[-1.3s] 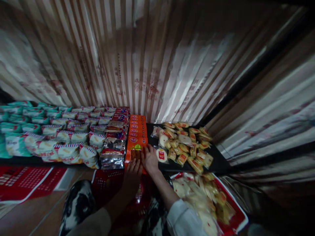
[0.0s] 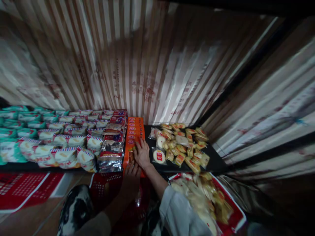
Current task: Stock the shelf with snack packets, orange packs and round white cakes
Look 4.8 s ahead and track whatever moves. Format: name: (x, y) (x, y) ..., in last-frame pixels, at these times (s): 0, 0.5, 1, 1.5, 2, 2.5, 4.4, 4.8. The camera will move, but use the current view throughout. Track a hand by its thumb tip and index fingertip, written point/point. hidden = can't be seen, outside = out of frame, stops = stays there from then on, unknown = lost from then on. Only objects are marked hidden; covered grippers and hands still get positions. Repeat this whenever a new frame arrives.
left hand: (137, 176)/(141, 167) (139, 174)/(141, 166) (142, 175)/(142, 165) (141, 172)/(141, 165) (141, 169)/(141, 162) (141, 170)/(141, 163) outside/(128, 226) outside
right hand: (135, 150)/(135, 141) (138, 154)/(138, 148) (138, 153)/(138, 147) (138, 153)/(138, 147) (138, 152)/(137, 146) (139, 152)/(138, 147) (127, 235)/(121, 225) outside

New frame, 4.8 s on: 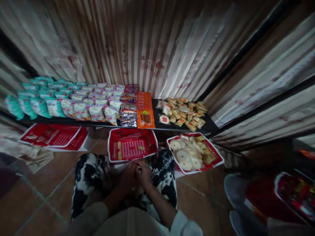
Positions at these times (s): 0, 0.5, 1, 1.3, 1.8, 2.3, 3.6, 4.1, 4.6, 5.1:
wrapped round white cake: hidden hidden hidden hidden hidden hidden hidden (186, 149) (177, 135) (159, 132)
left hand: (134, 173)/(140, 167) (136, 180)/(139, 169) (147, 169)/(152, 164) (153, 175)/(157, 170) (160, 191)/(164, 184) (165, 199)/(169, 192) (167, 188)/(174, 185) (169, 171)/(177, 168) (164, 150)/(167, 143) (159, 128)/(154, 126)
right hand: (137, 168)/(133, 164) (139, 175)/(134, 168) (180, 155)/(179, 151) (181, 160)/(182, 156) (181, 160)/(181, 156) unknown

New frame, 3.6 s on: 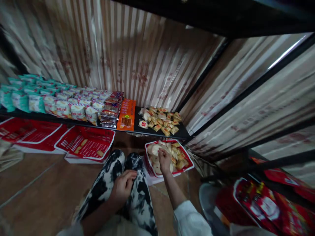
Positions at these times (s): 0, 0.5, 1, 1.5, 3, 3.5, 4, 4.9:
wrapped round white cake: hidden (155, 146) (149, 134) (134, 130) (140, 123) (148, 134) (146, 121) (141, 112)
left hand: (130, 179)/(138, 176) (136, 165)/(143, 162) (136, 147)/(140, 141) (133, 127)/(131, 126) (141, 126)/(140, 127) (147, 133)/(145, 135) (145, 120)/(142, 122) (139, 113)/(138, 114)

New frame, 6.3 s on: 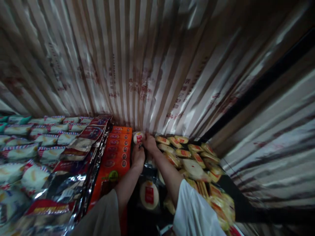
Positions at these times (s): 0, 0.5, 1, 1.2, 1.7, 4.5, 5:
wrapped round white cake: (152, 159) (152, 159) (152, 159) (159, 165) (162, 166) (138, 139) (138, 139)
right hand: (143, 139)/(144, 136) (142, 137)/(145, 134) (161, 167)/(159, 163) (164, 181)/(160, 176) (181, 172)/(170, 171) (142, 144)/(141, 140) (147, 147)/(145, 141)

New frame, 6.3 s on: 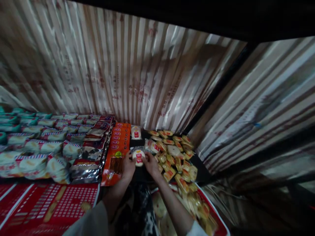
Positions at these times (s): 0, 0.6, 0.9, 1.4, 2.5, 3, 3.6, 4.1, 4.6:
wrapped round white cake: (139, 157) (136, 139) stops
wrapped round white cake: (154, 147) (154, 147) (154, 147) (154, 148) (145, 156) (138, 153) (137, 143) stops
left hand: (135, 158)/(131, 150) (135, 144)/(135, 140) (136, 145)/(138, 140) (136, 146)/(139, 142) (149, 162)/(145, 151) (133, 156)/(135, 153) (134, 154)/(136, 146) (135, 154)/(137, 149) (135, 155)/(138, 151)
right hand: (142, 156)/(142, 153) (140, 138)/(140, 137) (141, 138)/(140, 136) (142, 141)/(143, 136) unknown

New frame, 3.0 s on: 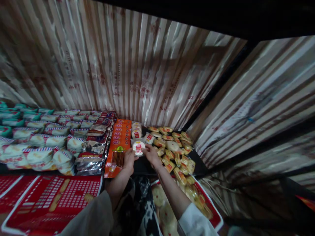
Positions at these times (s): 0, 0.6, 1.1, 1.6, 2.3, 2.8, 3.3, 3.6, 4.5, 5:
wrapped round white cake: (139, 148) (138, 139) stops
wrapped round white cake: (149, 138) (149, 138) (148, 136) (150, 138) (145, 149) (143, 151) (138, 153) (139, 147) (140, 144) (139, 144)
left hand: (135, 151)/(136, 148) (136, 148)/(137, 141) (136, 149)/(138, 145) (137, 150)/(139, 146) (141, 150)/(139, 143) (143, 157)/(141, 151) (136, 154)/(139, 151) (135, 152)/(135, 147) (139, 154)/(140, 146) (141, 156)/(143, 151)
right hand: (142, 149)/(141, 146) (142, 139)/(142, 137) (147, 141)/(146, 137) (152, 138)/(151, 138) (150, 141)/(149, 142) (148, 148)/(147, 148) (143, 151)/(143, 150) (144, 148)/(144, 147) (152, 138)/(152, 134) (157, 131)/(156, 129)

